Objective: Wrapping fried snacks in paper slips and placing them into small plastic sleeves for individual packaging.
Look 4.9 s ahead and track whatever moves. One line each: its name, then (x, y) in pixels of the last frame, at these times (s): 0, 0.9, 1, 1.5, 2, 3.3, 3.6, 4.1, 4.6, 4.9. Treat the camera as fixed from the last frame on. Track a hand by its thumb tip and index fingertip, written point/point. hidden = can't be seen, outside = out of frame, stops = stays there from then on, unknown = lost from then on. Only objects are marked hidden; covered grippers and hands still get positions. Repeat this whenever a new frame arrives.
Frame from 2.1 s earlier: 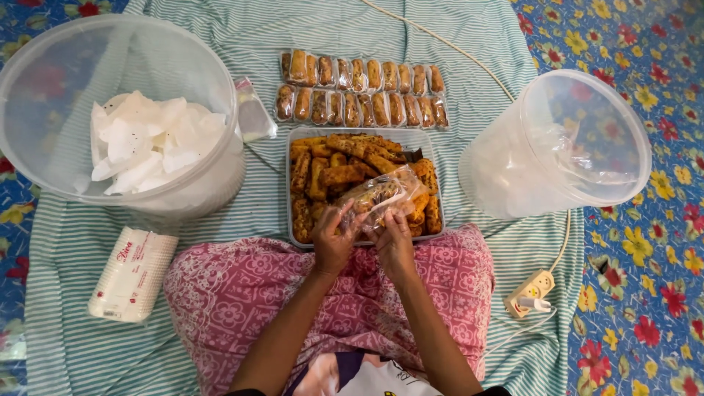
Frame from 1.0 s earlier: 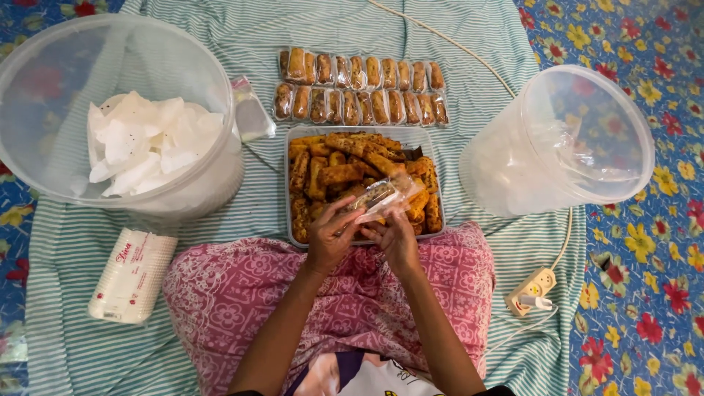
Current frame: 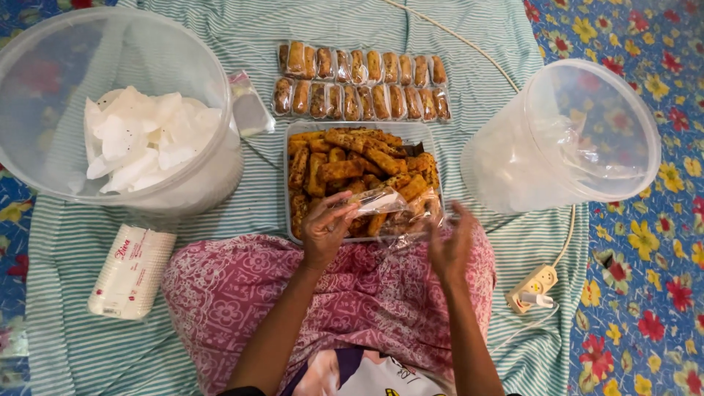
fried snack in paper and plastic sleeve: (374, 202) (387, 205) (387, 204) (387, 203) (389, 203) (410, 205) (393, 213) (384, 221) (373, 216) (373, 213)
left hand: (356, 213)/(357, 205) (367, 223)/(372, 215) (366, 223)/(375, 217) (371, 224)/(378, 218) (371, 226)/(381, 221) (354, 218)/(362, 217) (364, 219)/(369, 207) (378, 230)/(379, 219) (374, 226)/(367, 218) (372, 223)/(366, 215)
right hand: (422, 223)/(443, 203) (386, 209)/(387, 202) (386, 207)/(387, 200) (389, 205)/(386, 209) (413, 206)/(388, 208) (440, 194)/(435, 184) (415, 200)/(415, 184) (404, 211)/(396, 202) (401, 212)/(392, 202) (378, 216)/(376, 204)

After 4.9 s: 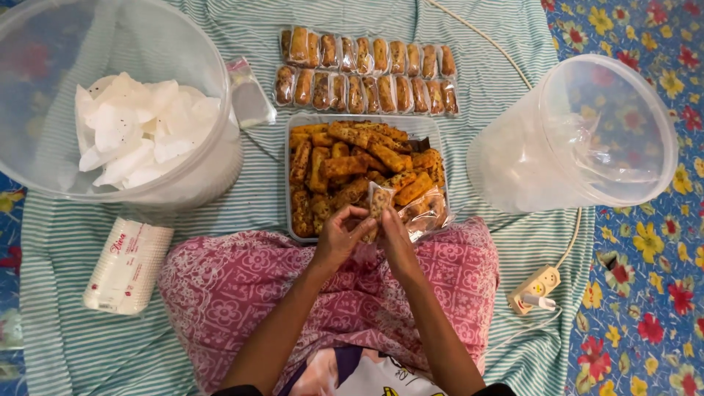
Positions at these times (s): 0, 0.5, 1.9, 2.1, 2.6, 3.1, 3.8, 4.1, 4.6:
fried snack in paper and plastic sleeve: (377, 209) (414, 200) (404, 208) (406, 209) (408, 203) stops
left hand: (376, 220)/(370, 211) (375, 223)/(374, 207) (371, 223)/(373, 211) (363, 220)/(371, 211) (375, 226)/(389, 214) (390, 236)/(391, 219) (385, 230)/(381, 227) (370, 219)/(373, 210) (386, 232)/(381, 227)
right hand: (382, 213)/(381, 199) (434, 191)/(417, 184) (422, 201)/(405, 192) (432, 197)/(414, 187) (429, 196)/(413, 187) (426, 197)/(410, 188) (425, 202)/(416, 189) (419, 211)/(415, 197) (433, 201)/(422, 188)

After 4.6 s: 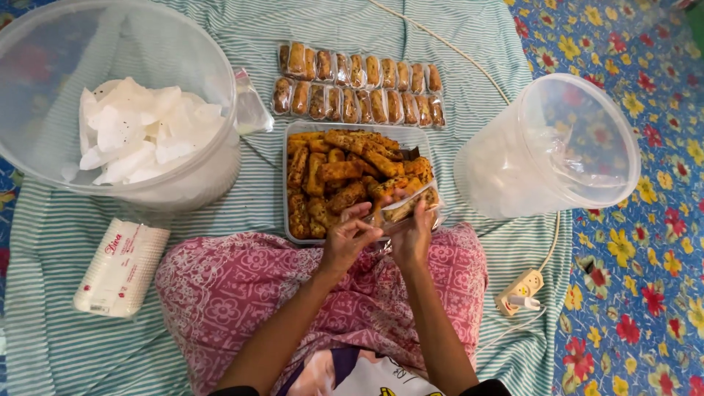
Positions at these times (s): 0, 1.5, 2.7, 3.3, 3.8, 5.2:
fried snack in paper and plastic sleeve: (405, 208) (383, 220) (367, 203) (372, 205) (367, 203) (317, 55)
left hand: (381, 232)/(376, 228) (368, 229)/(362, 223) (370, 226)/(362, 210) (370, 229)/(362, 212) (368, 224)/(358, 214) (309, 71)/(302, 58)
right hand: (425, 202)/(414, 190) (383, 219)/(374, 205) (373, 228)/(371, 217) (374, 229)/(373, 220) (371, 226)/(371, 211) (494, 215)/(476, 200)

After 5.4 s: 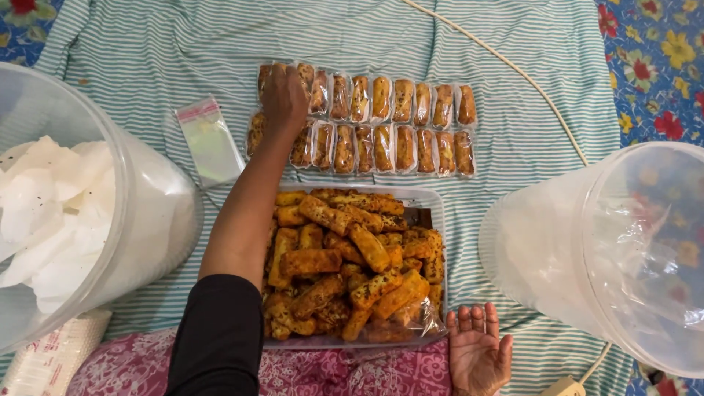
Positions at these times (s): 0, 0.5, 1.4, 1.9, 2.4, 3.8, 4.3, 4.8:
clear plastic sleeve: (405, 320) (405, 320) (405, 320) (397, 323) (335, 376) (316, 313) (361, 359) (371, 352)
left hand: (293, 87)/(293, 75) (294, 103)/(300, 101) (294, 272)/(299, 260) (308, 337)/(315, 327) (289, 347)/(313, 326) (286, 339)/(281, 336) outside (315, 367)/(301, 318)
right hand: (511, 336)/(488, 305) (511, 334)/(488, 303) (482, 321)/(476, 301) (426, 323)/(434, 311) (377, 364)/(383, 357) (392, 348)/(397, 329) (383, 367)/(367, 310) (401, 352)/(378, 331)

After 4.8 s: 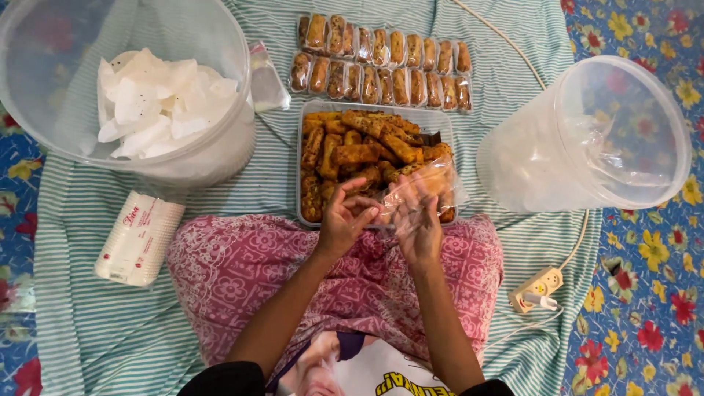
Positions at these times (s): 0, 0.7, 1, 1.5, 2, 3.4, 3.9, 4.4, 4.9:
clear plastic sleeve: (420, 194) (417, 194) (419, 197) (413, 198) (411, 200) (411, 207) (431, 213) (432, 211) (429, 208)
left hand: (377, 210)/(364, 178) (378, 209)/(374, 200) (380, 212)/(379, 203) (377, 209)/(375, 206) (374, 206)/(369, 196) (388, 219)/(390, 215) (318, 161)/(319, 147) (161, 121)/(152, 107) (152, 118)/(129, 122)
right hand: (441, 195)/(423, 184) (435, 198)/(416, 182) (440, 200)/(424, 185) (435, 202)/(419, 182) (423, 204)/(405, 182) (424, 204)/(409, 195) (436, 211)/(453, 199) (462, 218)/(480, 209) (459, 213)/(475, 203)

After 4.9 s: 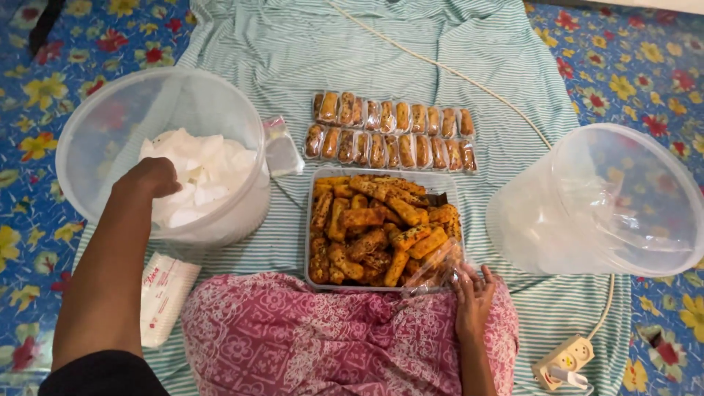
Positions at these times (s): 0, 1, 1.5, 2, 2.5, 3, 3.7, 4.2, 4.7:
white paper slip: (176, 184) (357, 224) (397, 265) (369, 277) (342, 259) (333, 251) (336, 249) (336, 238) (336, 238)
golden fried snack roll: (362, 218) (362, 218) (362, 218) (362, 218) (362, 218) (361, 217) (348, 231) (342, 250) (341, 251)
left hand: (182, 187)/(163, 191) (351, 243)/(351, 246) (399, 306)/(392, 293) (355, 262)/(371, 260) (318, 243)/(343, 239) (311, 238)/(331, 228) (314, 239)/(329, 234) (323, 240)/(340, 235) (323, 244)/(347, 238)
right hand: (467, 277)/(484, 266) (414, 286)/(414, 264) (401, 273)/(402, 258) (371, 280)/(381, 264) (368, 228)/(367, 215) (364, 228)/(359, 206) (349, 253)/(360, 233) (332, 268)/(351, 253) (333, 267)/(355, 252)

